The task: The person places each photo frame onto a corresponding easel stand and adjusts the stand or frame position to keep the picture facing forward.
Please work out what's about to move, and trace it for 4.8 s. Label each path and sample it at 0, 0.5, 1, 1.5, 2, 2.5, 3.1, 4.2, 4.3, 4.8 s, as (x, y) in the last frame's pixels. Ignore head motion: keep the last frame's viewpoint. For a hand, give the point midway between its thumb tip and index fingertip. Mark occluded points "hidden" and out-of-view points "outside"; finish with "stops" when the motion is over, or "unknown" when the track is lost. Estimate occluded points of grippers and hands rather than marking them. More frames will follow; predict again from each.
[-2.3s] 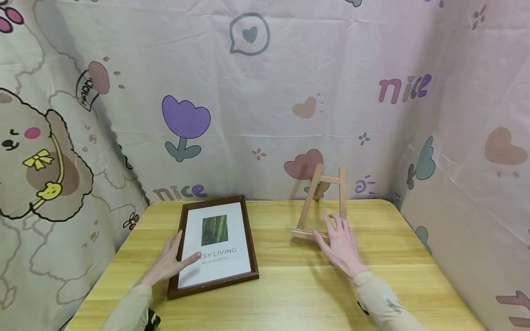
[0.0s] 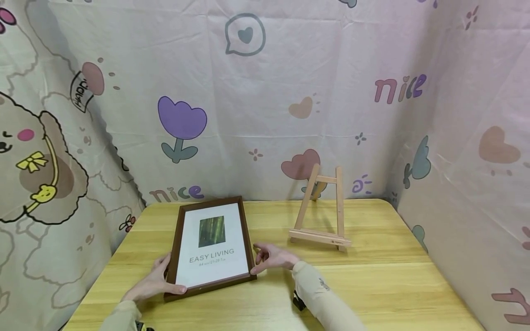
brown wooden photo frame: (211, 246) (212, 245) (213, 244) (214, 242) (214, 238) (213, 232) (212, 229) (222, 218) (223, 217) (229, 208)
left hand: (169, 272) (169, 273) (169, 274) (170, 273) (171, 270) (170, 266) (171, 263) (181, 261) (182, 260) (191, 250)
right hand: (247, 260) (243, 263) (243, 263) (244, 262) (245, 259) (244, 255) (245, 253) (256, 247) (258, 246) (265, 243)

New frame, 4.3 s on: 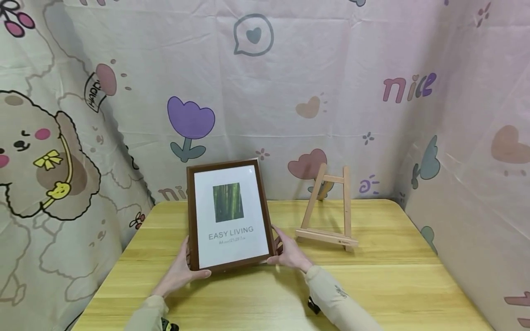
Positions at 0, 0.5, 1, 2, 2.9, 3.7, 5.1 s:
brown wooden photo frame: (230, 216) (236, 207) (245, 198) (274, 183) (301, 180) (320, 180) (332, 184)
left hand: (190, 257) (199, 248) (208, 238) (237, 220) (262, 213) (279, 210) (291, 213)
right hand: (264, 245) (272, 242) (280, 235) (309, 225) (335, 223) (351, 224) (359, 229)

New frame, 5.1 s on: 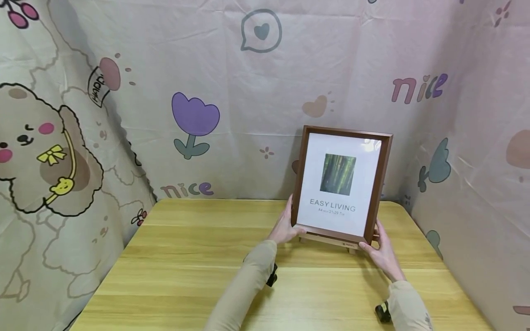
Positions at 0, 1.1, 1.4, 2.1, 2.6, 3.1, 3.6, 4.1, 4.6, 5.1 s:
brown wooden photo frame: (338, 185) (338, 185) (338, 185) (334, 185) (329, 185) (325, 185) (319, 184) (313, 185) (307, 184) (302, 185)
small light wooden easel: (329, 241) (329, 241) (329, 240) (328, 240) (328, 242) (326, 244) (324, 244) (320, 245) (314, 245) (311, 246)
left hand: (295, 213) (294, 217) (295, 216) (292, 217) (287, 218) (282, 219) (278, 219) (273, 220) (267, 221) (262, 222)
right hand: (364, 231) (360, 231) (361, 231) (357, 230) (353, 230) (349, 229) (344, 229) (338, 228) (332, 227) (328, 227)

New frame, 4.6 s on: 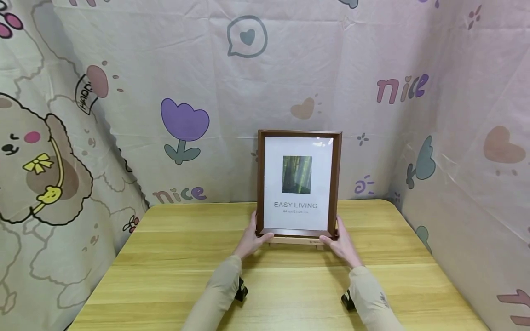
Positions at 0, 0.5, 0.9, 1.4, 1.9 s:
brown wooden photo frame: (297, 185) (292, 186) (288, 186) (284, 186) (280, 186)
small light wooden easel: (295, 241) (291, 241) (288, 242) (283, 242) (280, 242)
left hand: (259, 223) (255, 224) (252, 224) (248, 225) (244, 226)
right hand: (324, 226) (320, 226) (317, 226) (312, 226) (309, 226)

